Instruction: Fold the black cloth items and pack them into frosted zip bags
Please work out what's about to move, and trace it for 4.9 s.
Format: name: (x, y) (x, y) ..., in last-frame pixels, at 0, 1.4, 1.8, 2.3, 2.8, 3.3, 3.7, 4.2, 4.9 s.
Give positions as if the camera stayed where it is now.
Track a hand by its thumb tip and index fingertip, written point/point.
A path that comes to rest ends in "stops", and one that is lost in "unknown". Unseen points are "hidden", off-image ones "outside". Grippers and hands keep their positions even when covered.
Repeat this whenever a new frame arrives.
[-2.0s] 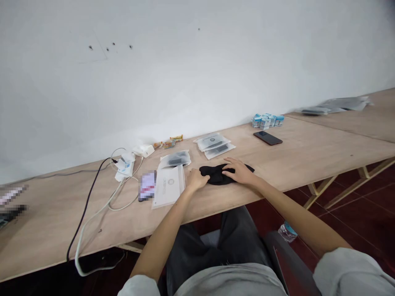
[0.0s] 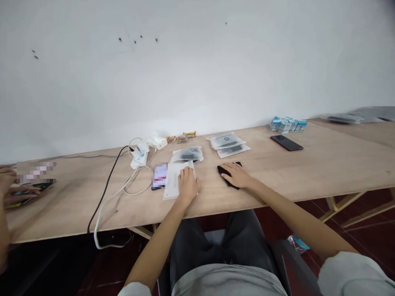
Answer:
black cloth item: (229, 173) (266, 174) (270, 170) (259, 171) (254, 169) (231, 178) (226, 178) (219, 177) (214, 175)
frosted zip bag: (178, 180) (220, 167) (223, 161) (220, 165) (221, 165) (219, 163) (223, 164) (221, 166) (217, 168)
left hand: (196, 178)/(194, 172) (210, 173)/(209, 175) (208, 173)/(209, 174) (207, 175)/(208, 177) (208, 174)/(208, 174) (208, 171)/(208, 172) (212, 172)/(213, 174) (215, 172)/(217, 175) (205, 176)/(207, 178)
right hand: (222, 174)/(218, 167) (224, 178)/(218, 166) (243, 169)/(237, 165) (263, 182)/(254, 165) (261, 174)/(250, 164) (239, 182)/(228, 170) (237, 184)/(222, 170) (226, 177)/(214, 169) (222, 183)/(210, 171)

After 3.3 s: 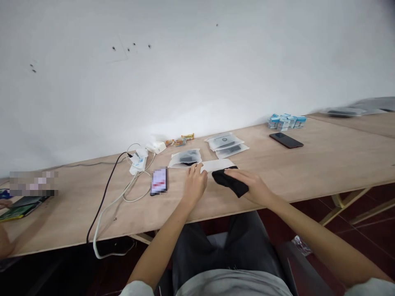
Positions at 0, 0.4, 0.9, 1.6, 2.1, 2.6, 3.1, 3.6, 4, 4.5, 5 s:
black cloth item: (230, 180) (225, 180) (219, 179) (213, 178) hidden hidden hidden hidden hidden hidden hidden
frosted zip bag: (216, 166) (219, 167) (218, 168) (215, 171) (212, 174) (212, 175) (214, 179) (214, 178) (214, 178) (216, 177) (207, 173)
left hand: (205, 174)/(206, 175) (210, 175)/(211, 177) (213, 175)/(215, 178) (203, 180)/(205, 182) (204, 193)/(205, 189) (205, 189)/(208, 190) (206, 177)/(208, 175) (205, 178)/(207, 177) (208, 177)/(210, 177) (207, 177)/(209, 177) (189, 170)/(192, 171)
right hand: (237, 184)/(225, 173) (236, 186)/(220, 172) (225, 179)/(213, 172) (221, 186)/(208, 173) (225, 188)/(220, 185) (226, 186)/(222, 180) (222, 175)/(219, 178) (219, 176)/(214, 179) (218, 175)/(211, 178) (213, 178)/(208, 177) (224, 166)/(221, 168)

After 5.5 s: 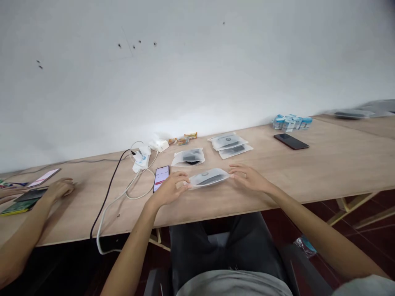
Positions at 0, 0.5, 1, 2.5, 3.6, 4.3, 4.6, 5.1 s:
frosted zip bag: (209, 177) (204, 181) (191, 178) (188, 168) stops
frosted zip bag: (236, 150) (236, 150) (236, 150) (234, 151) (232, 165) (234, 157) (234, 165) (229, 166)
left hand: (191, 185)/(192, 183) (209, 194)/(210, 178) (207, 176)/(198, 168) (199, 168)/(194, 160) (199, 168)/(194, 160) (199, 168)/(194, 161) (213, 175)/(211, 164) (213, 169)/(216, 171)
right hand: (231, 175)/(228, 175) (220, 184)/(219, 181) (218, 168)/(217, 169) (234, 157)/(232, 154) (230, 172)/(229, 175) (232, 165)/(230, 166) (235, 174)/(232, 177) (244, 166)/(243, 167)

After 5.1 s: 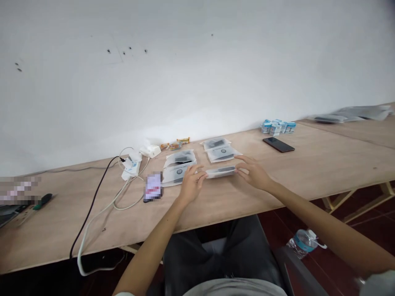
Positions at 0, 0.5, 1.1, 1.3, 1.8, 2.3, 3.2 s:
frosted zip bag: (221, 172) (225, 169) (230, 165) (232, 165) (221, 154) (216, 170) (214, 171)
left hand: (206, 175)/(208, 177) (212, 170)/(214, 171) (233, 166)/(238, 163) (226, 163)/(230, 162) (198, 150)/(202, 149) (205, 170)/(203, 166) (204, 173)/(202, 171)
right hand: (236, 171)/(235, 171) (239, 166)/(238, 167) (235, 164)/(232, 166) (238, 163)/(235, 165) (244, 146)/(242, 148) (230, 176)/(228, 177) (227, 176)/(223, 171)

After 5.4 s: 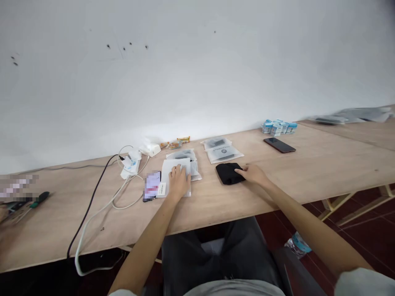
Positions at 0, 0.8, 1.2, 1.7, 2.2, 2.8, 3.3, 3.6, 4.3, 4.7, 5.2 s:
black cloth item: hidden (237, 172) (253, 168) (234, 172) (230, 170) (232, 173) (239, 172) (240, 184) (230, 168) (234, 169) (233, 173)
left hand: (189, 174)/(186, 170) (188, 176)/(186, 172) (188, 176)/(186, 172) (210, 178)/(208, 172) (205, 167)/(204, 168) (212, 172)/(208, 169) (216, 178)/(216, 178) (210, 175)/(207, 172) (213, 167)/(209, 167) (216, 182)/(213, 184) (227, 182)/(220, 173)

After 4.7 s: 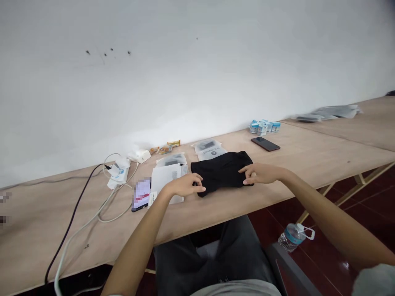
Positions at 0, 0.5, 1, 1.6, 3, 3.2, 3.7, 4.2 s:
left hand: (205, 186)/(202, 188) (217, 185)/(211, 176) (214, 184)/(210, 176) (213, 183)/(210, 177) (211, 183)/(210, 177) (211, 183)/(210, 177) (211, 183)/(210, 177) (217, 194)/(215, 186)
right hand: (242, 180)/(249, 182) (228, 172)/(228, 167) (231, 172)/(229, 168) (232, 171)/(229, 168) (232, 170)/(230, 168) (232, 170)/(229, 168) (232, 170)/(230, 169) (232, 186)/(229, 174)

